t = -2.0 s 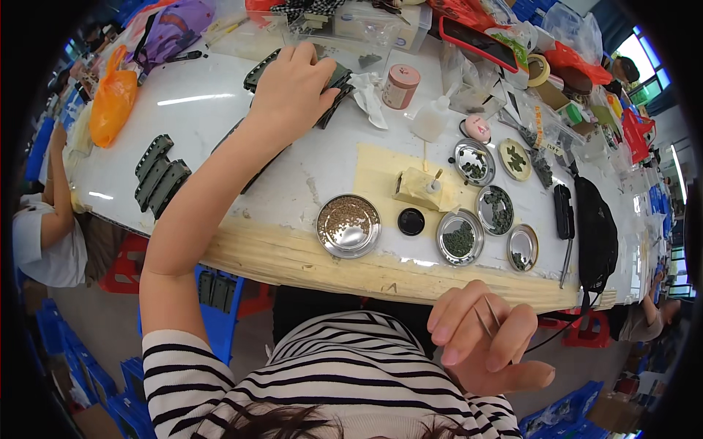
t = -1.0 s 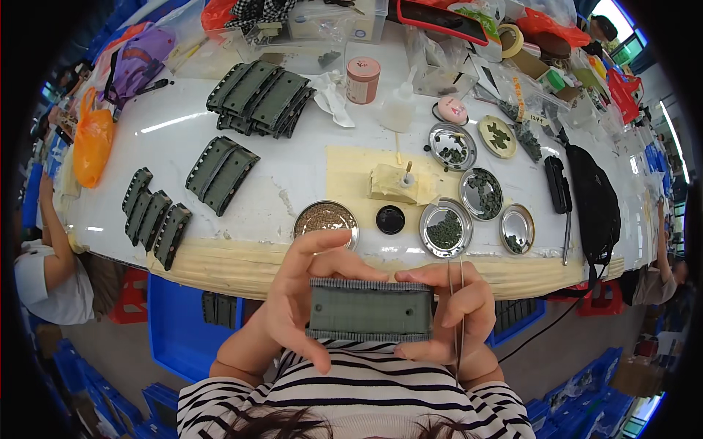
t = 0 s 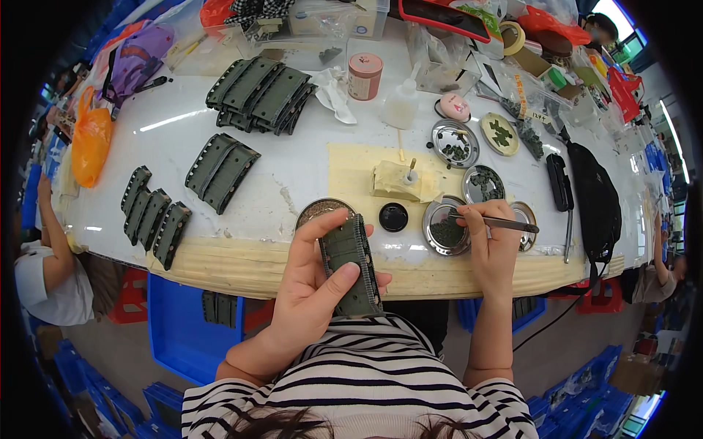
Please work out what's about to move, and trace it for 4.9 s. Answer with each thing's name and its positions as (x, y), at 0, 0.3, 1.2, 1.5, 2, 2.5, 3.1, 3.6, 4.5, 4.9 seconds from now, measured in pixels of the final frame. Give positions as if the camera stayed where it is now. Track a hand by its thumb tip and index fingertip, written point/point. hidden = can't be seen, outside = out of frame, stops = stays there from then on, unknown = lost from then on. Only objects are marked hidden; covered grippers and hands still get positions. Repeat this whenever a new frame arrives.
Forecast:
green model tank hull: (351, 267) (361, 265) (381, 263) (381, 262) (380, 257) (380, 256) (385, 262) (384, 259) (325, 239) (325, 245)
metal tweezers: (497, 222) (501, 228) (467, 275) (463, 273) (461, 273) (459, 273) (461, 273) (461, 276) (469, 238) (448, 229)
left hand: (353, 267)/(354, 225) (362, 263)/(371, 263) (374, 243)/(393, 259) (376, 246)/(395, 253) (378, 248)/(394, 253) (372, 244)/(393, 250) (373, 239)/(392, 258) (368, 238)/(391, 254) (335, 252)/(324, 196) (322, 249)/(326, 201)
right hand: (467, 211)/(464, 213) (469, 214)/(464, 213) (434, 273)/(413, 257) (429, 265)/(408, 255) (427, 263)/(407, 254) (426, 263)/(405, 253) (427, 266)/(406, 253) (422, 267)/(403, 252) (435, 222)/(421, 223) (413, 217)/(410, 216)

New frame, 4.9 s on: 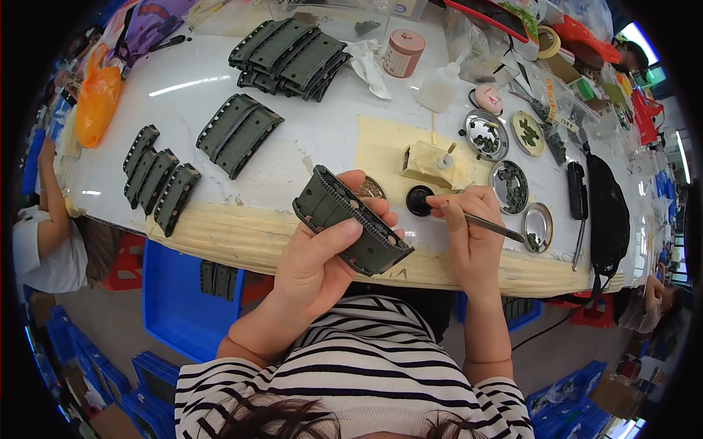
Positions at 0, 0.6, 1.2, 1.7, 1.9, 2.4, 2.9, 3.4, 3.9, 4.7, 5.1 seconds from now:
green model tank hull: (351, 222) (347, 216) (354, 218) (355, 218) (354, 218) (351, 218) (360, 225) (369, 227) (375, 224) stops
metal tweezers: (476, 221) (495, 264) (488, 269) (487, 270) (482, 281) (467, 292) (467, 310) (460, 318) (465, 320) stops
left hand: (350, 226)/(355, 175) (353, 211)/(355, 180) (356, 209)/(362, 185) (357, 207)/(366, 184) (357, 208)/(363, 184) (359, 209)/(362, 185) (364, 216)/(368, 188) (370, 217)/(385, 195) (376, 215)/(392, 191) (379, 213)/(394, 191) (374, 212)/(385, 188)
right hand: (442, 203)/(438, 201) (458, 251)/(439, 242) (444, 255)/(427, 243) (443, 254)/(427, 242) (434, 262)/(422, 246) (420, 273)/(415, 252) (417, 305)/(420, 266) (409, 310)/(417, 274) (415, 333)/(428, 277) (417, 321)/(423, 275) (419, 326)/(425, 273)

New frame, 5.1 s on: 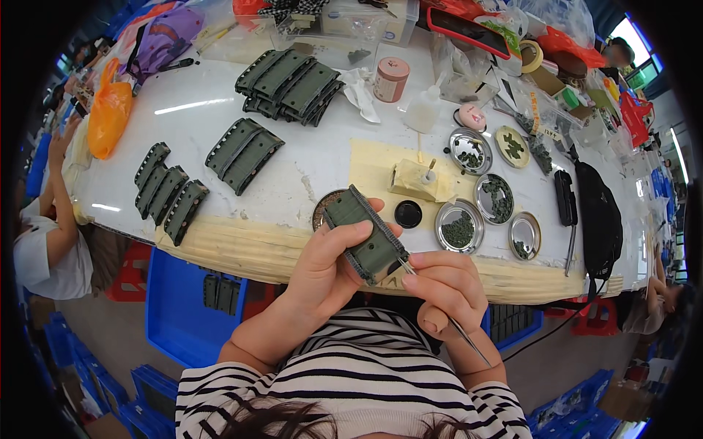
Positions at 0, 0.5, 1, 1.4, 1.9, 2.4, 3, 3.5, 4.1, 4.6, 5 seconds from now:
green model tank hull: (366, 234) (364, 231) (363, 230) (364, 235) (373, 227) (360, 189) (378, 199) (369, 217) stops
metal tweezers: (448, 316) (446, 317) (442, 314) (440, 315) (467, 309) (468, 325) (470, 309) (456, 309) stops
left hand: (363, 223)/(374, 202) (364, 220)/(377, 202) (364, 221)/(375, 201) (363, 224)/(378, 205) (350, 206)/(385, 182) (308, 172)/(373, 176) (326, 181)/(367, 165) (345, 213)/(356, 150) (343, 218)/(360, 153) (348, 219)/(360, 153) unknown
right hand: (404, 324)/(408, 275) (404, 334)/(407, 279) (398, 322)/(406, 274) (400, 317)/(402, 281) (436, 335)/(428, 281) (443, 356)/(428, 291) (443, 336)/(435, 273) (415, 328)/(421, 267) (405, 319)/(411, 271) (418, 313)/(418, 269) (418, 315)/(416, 270)

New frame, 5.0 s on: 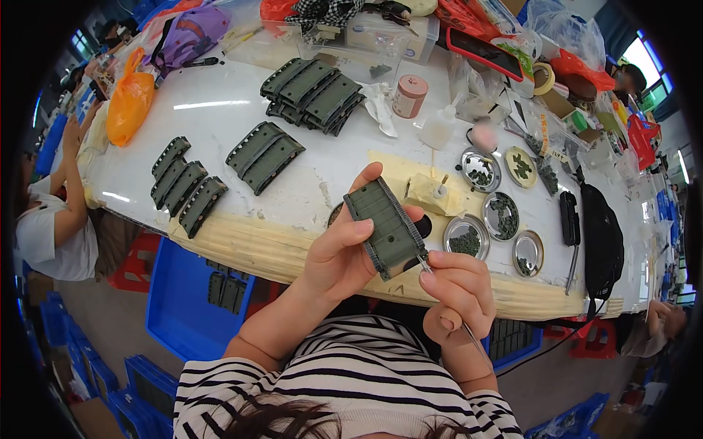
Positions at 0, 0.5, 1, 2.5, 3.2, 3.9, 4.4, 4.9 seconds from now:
green model tank hull: (385, 227) (384, 227) (368, 194) (319, 212) (379, 246) (385, 250) (370, 228) (346, 220)
metal tweezers: (458, 315) (461, 312) (473, 304) (422, 242) (427, 300) (420, 304) (482, 266) (464, 241)
right hand: (425, 318)/(425, 275) (435, 319)/(431, 274) (475, 327)/(439, 269) (388, 232)/(385, 225) (385, 300)/(395, 258) (381, 295)/(390, 259) (452, 249)/(439, 234) (440, 227)/(433, 224)

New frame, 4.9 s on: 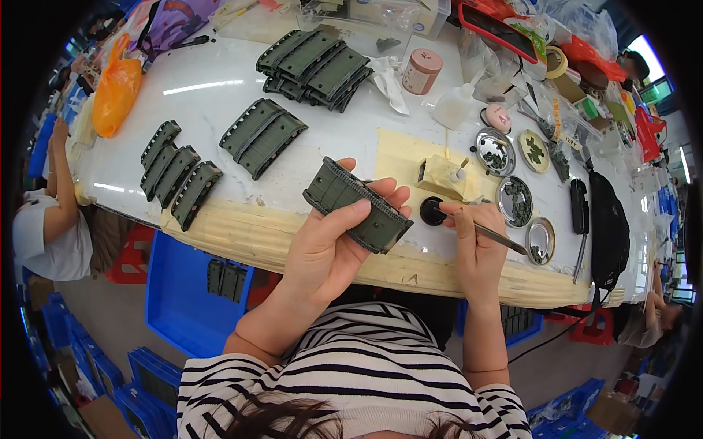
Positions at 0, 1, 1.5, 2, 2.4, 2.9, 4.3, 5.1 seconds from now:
green model tank hull: (358, 206) (369, 218) (368, 213) (385, 213) (385, 214) (384, 214) (397, 218) (408, 213)
metal tweezers: (481, 229) (479, 233) (479, 232) (486, 292) (484, 290) (478, 293) (460, 318) (446, 325)
left hand: (363, 206)/(356, 161) (366, 207)/(384, 187) (359, 201)/(380, 182) (369, 196)/(397, 184) (369, 196)/(396, 186) (371, 198)/(396, 186) (378, 203)/(407, 184) (376, 183)/(407, 156)
right hand: (457, 214)/(448, 209) (453, 214)/(447, 208) (461, 213)/(452, 208) (481, 286)/(439, 253) (473, 282)/(435, 251) (455, 277)/(433, 254) (423, 311)/(428, 277) (410, 339)/(421, 286)

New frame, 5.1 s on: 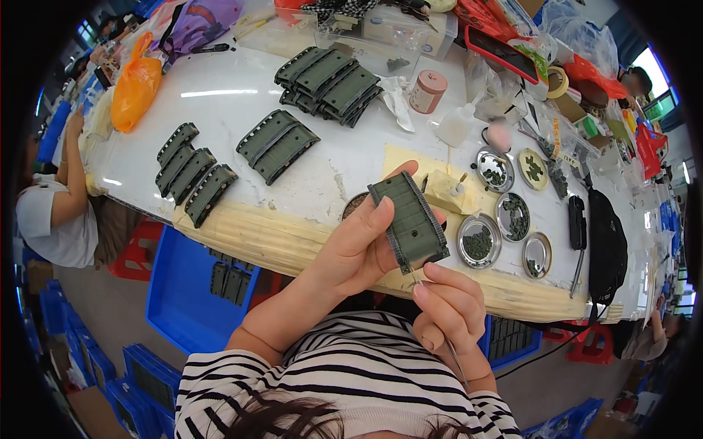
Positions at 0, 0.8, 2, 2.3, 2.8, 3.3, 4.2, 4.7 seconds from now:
green model tank hull: (409, 222) (408, 220) (407, 218) (406, 213) (410, 205) (411, 201) (403, 218) (400, 219)
metal tweezers: (440, 325) (441, 322) (441, 318) (481, 328) (476, 292) (475, 285) (443, 314) (441, 311)
left hand: (380, 191)/(410, 170) (379, 195)/(409, 166) (377, 191)/(410, 167) (348, 178)/(408, 178) (358, 176)/(418, 195) (362, 173)/(418, 192) (356, 186)/(396, 192) (354, 187)/(396, 190)
right hand: (406, 337)/(418, 287) (406, 321)/(417, 284) (405, 323)/(414, 278) (447, 347)/(457, 297) (474, 320)/(445, 243) (457, 313)/(446, 240) (416, 288)/(416, 262) (399, 302)/(414, 261)

